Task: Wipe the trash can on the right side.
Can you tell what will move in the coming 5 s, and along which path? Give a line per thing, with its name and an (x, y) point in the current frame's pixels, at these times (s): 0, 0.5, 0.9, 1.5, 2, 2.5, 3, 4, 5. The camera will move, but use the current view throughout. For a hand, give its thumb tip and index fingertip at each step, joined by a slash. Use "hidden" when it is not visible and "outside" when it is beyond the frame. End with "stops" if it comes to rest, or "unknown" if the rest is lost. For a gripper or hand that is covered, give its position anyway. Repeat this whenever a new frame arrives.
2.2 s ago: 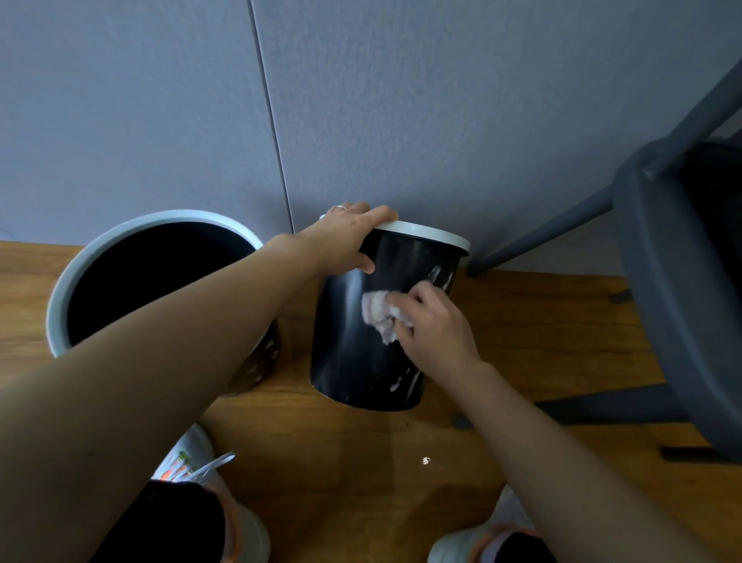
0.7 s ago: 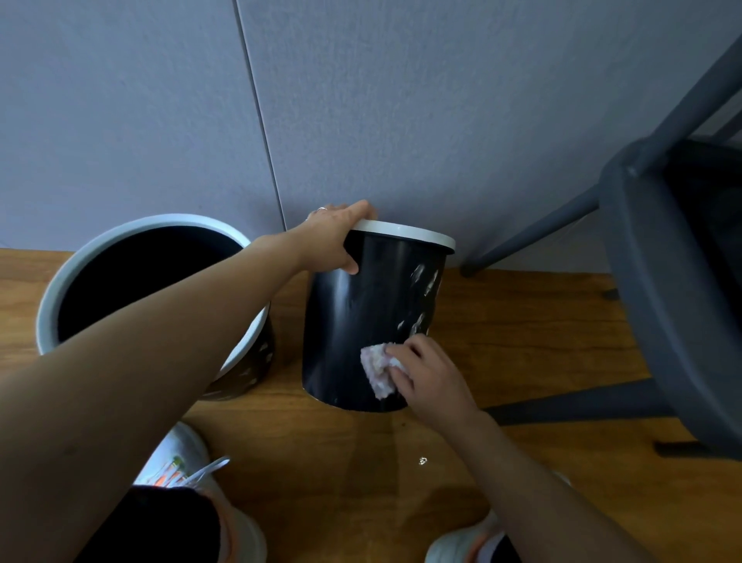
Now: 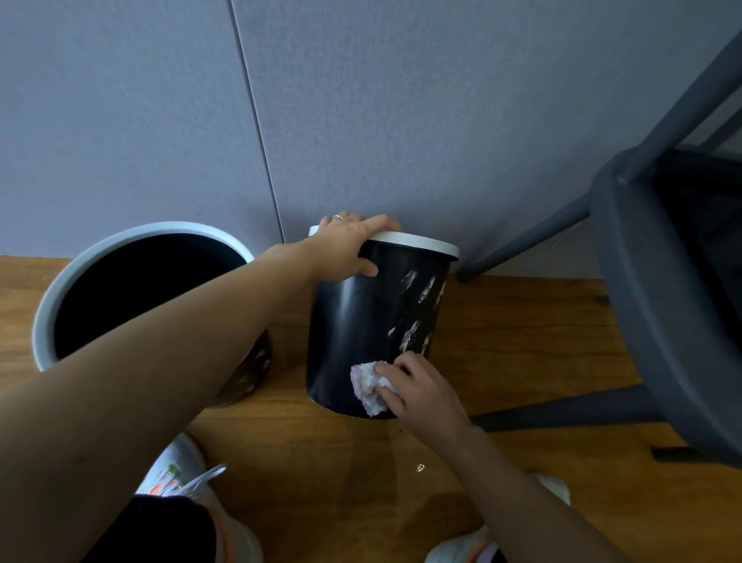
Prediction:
crumpled white cloth: (371, 387) (369, 404) (376, 336) (386, 316) (397, 294) (385, 315) (381, 335) (394, 294) (362, 366)
left hand: (375, 268)/(394, 230) (368, 266)/(389, 227) (366, 266)/(385, 227) (369, 268)/(388, 229) (365, 268)/(383, 228) (369, 266)/(388, 229) (364, 268)/(382, 233) (357, 263)/(374, 234) (373, 264)/(386, 227)
right hand: (381, 389)/(377, 372) (379, 413)/(374, 394) (387, 337)/(384, 322) (395, 322)/(400, 302) (412, 301)/(408, 274) (394, 314)/(397, 297) (390, 337)/(394, 321) (402, 293)/(411, 278) (376, 368)/(379, 353)

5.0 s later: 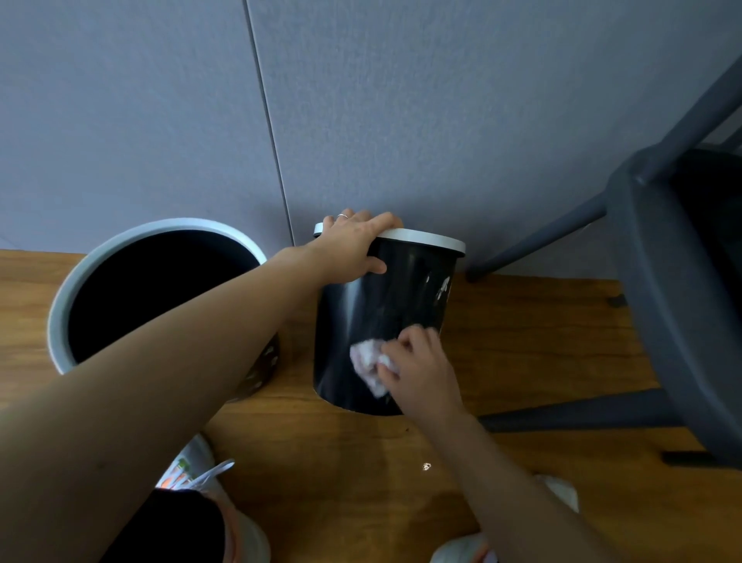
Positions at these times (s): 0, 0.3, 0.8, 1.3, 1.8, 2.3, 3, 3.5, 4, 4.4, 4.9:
crumpled white cloth: (371, 364) (376, 364) (372, 409) (375, 402) (372, 397) (377, 361) (377, 411) (376, 350) (426, 313) (397, 307) (429, 277)
right hand: (385, 367)/(388, 352) (391, 362)/(394, 351) (387, 408)/(387, 406) (389, 404)/(392, 392) (386, 395)/(389, 389) (392, 359)/(393, 351) (391, 412)/(393, 407) (392, 349)/(393, 341) (434, 307)/(443, 308) (401, 314)/(410, 311) (429, 292)/(437, 283)

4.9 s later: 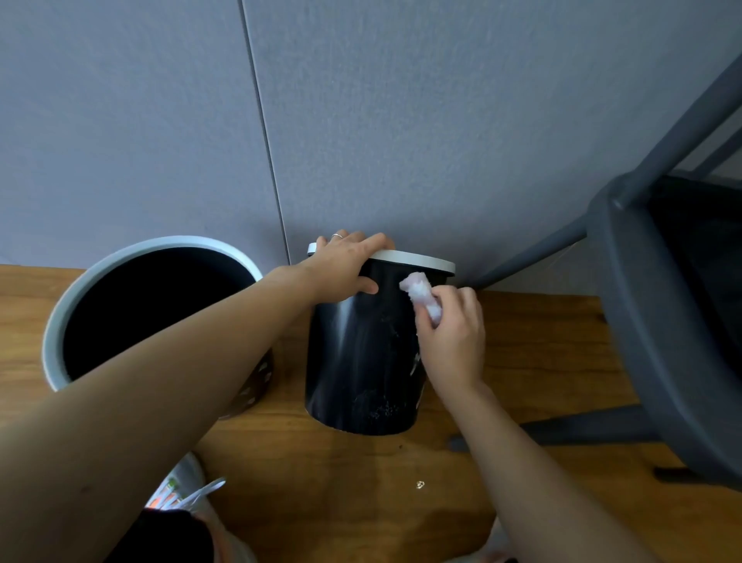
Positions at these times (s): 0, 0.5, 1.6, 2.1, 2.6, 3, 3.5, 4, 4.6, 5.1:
black trash can with pale rim: (372, 341) (371, 339) (370, 338) (368, 337) (370, 338) (379, 337) (371, 338) (357, 340) (364, 341) (364, 342)
crumpled white cloth: (421, 295) (399, 307) (373, 387) (363, 399) (363, 417) (391, 393) (395, 398) (376, 410) (384, 343) (380, 333)
left hand: (376, 282)/(388, 247) (374, 281)/(384, 247) (372, 277)/(383, 244) (370, 277)/(381, 242) (370, 279)/(381, 246) (363, 281)/(374, 248) (376, 289)/(393, 244) (367, 287)/(380, 247) stops
right hand: (421, 309)/(429, 301) (398, 316)/(402, 302) (367, 411)/(369, 398) (369, 425)/(367, 412) (375, 449)/(367, 428) (389, 409)/(396, 389) (393, 416)/(400, 399) (378, 429)/(383, 410) (384, 354)/(388, 333) (382, 342)/(385, 319)

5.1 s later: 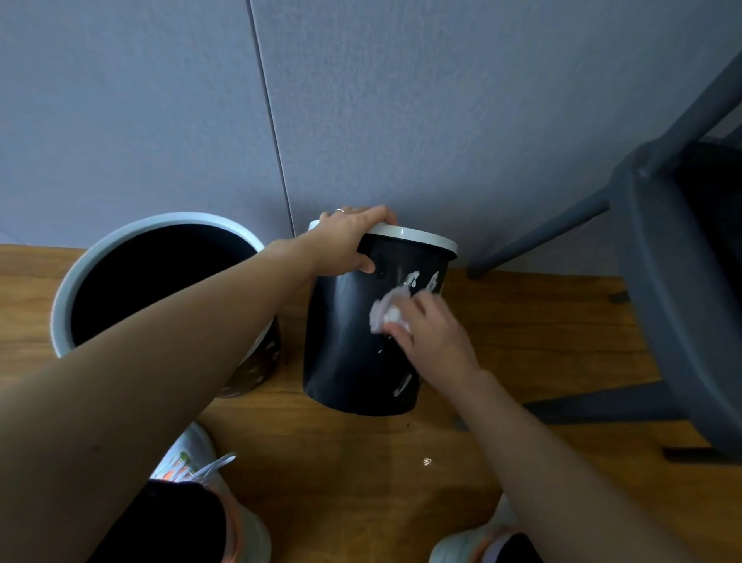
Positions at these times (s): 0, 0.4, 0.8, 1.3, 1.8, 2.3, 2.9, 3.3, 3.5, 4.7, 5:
black trash can with pale rim: (372, 320) (371, 320) (371, 322) (374, 324) (390, 319) stops
crumpled white cloth: (388, 311) (381, 344) (400, 265) (392, 264) (420, 261) (422, 262) (420, 276) (409, 315) (421, 281) (409, 281) (387, 382)
right hand: (390, 320)/(393, 297) (382, 358)/(384, 338) (401, 272)/(411, 259) (398, 269)/(406, 259) (426, 263)/(432, 252) (426, 266)/(430, 256) (421, 284)/(427, 272) (412, 326)/(412, 310) (421, 289)/(423, 274) (410, 287)/(415, 273) (395, 400)/(392, 382)

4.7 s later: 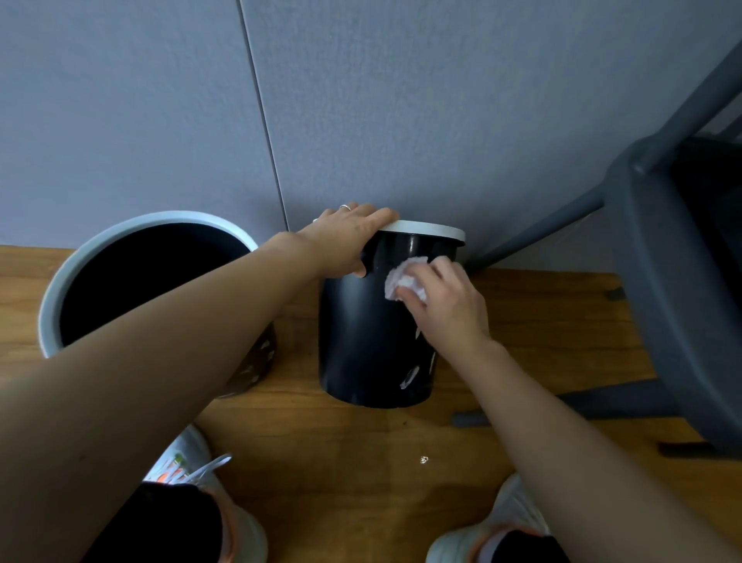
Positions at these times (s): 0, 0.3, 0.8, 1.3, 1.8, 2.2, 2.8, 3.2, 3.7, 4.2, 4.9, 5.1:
crumpled white cloth: (403, 280) (382, 382) (387, 396) (389, 387) (387, 389) (386, 356) (388, 336) (381, 372) (392, 308) (397, 260) (398, 281) (414, 256)
left hand: (360, 272)/(391, 219) (360, 274)/(392, 220) (357, 272)/(386, 221) (375, 278)/(380, 225) (368, 286)/(391, 223) (360, 280)/(385, 216) (360, 281)/(385, 217) (361, 285)/(386, 222) stops
right hand: (405, 286)/(410, 271) (391, 399)/(388, 381) (392, 414)/(388, 398) (393, 405)/(393, 383) (392, 404)/(392, 381) (388, 373)/(385, 350) (394, 350)/(392, 328) (395, 395)/(385, 374) (397, 319)/(397, 301) (398, 267)/(408, 252) (408, 295)/(403, 271) (433, 258)/(431, 241)

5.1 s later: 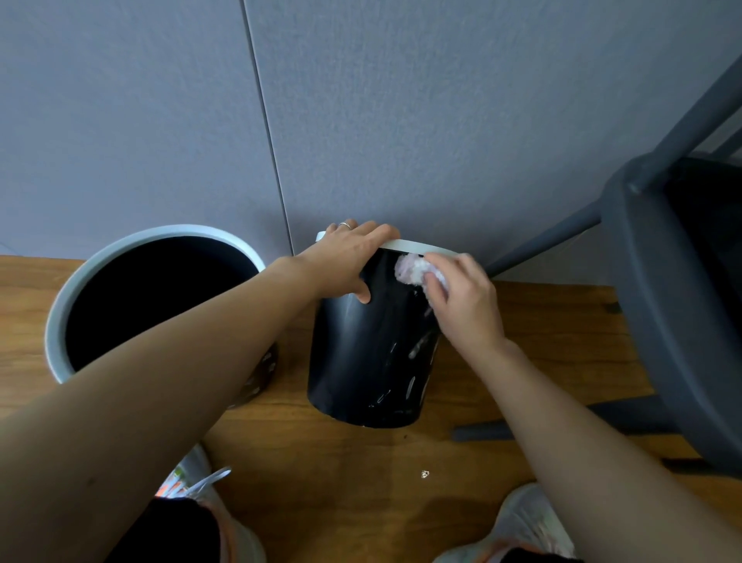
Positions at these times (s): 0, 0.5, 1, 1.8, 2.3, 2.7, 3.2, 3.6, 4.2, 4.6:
crumpled white cloth: (415, 270) (416, 275) (401, 308) (382, 339) (384, 346) (391, 323) (382, 396) (384, 383) (383, 389) (379, 392)
left hand: (365, 302)/(391, 242) (364, 302)/(389, 242) (365, 300)/(389, 239) (362, 295)/(387, 234) (362, 294)/(386, 233) (359, 295)/(385, 232) (361, 291)/(387, 228) (368, 286)/(385, 230) (375, 279)/(397, 226) (375, 279)/(395, 229)
right hand: (434, 272)/(433, 255) (429, 286)/(430, 271) (409, 322)/(407, 304) (395, 352)/(382, 329) (395, 362)/(385, 338) (404, 336)/(393, 315) (395, 403)/(378, 387) (395, 396)/(387, 375) (393, 404)/(386, 386) (393, 400)/(382, 387)

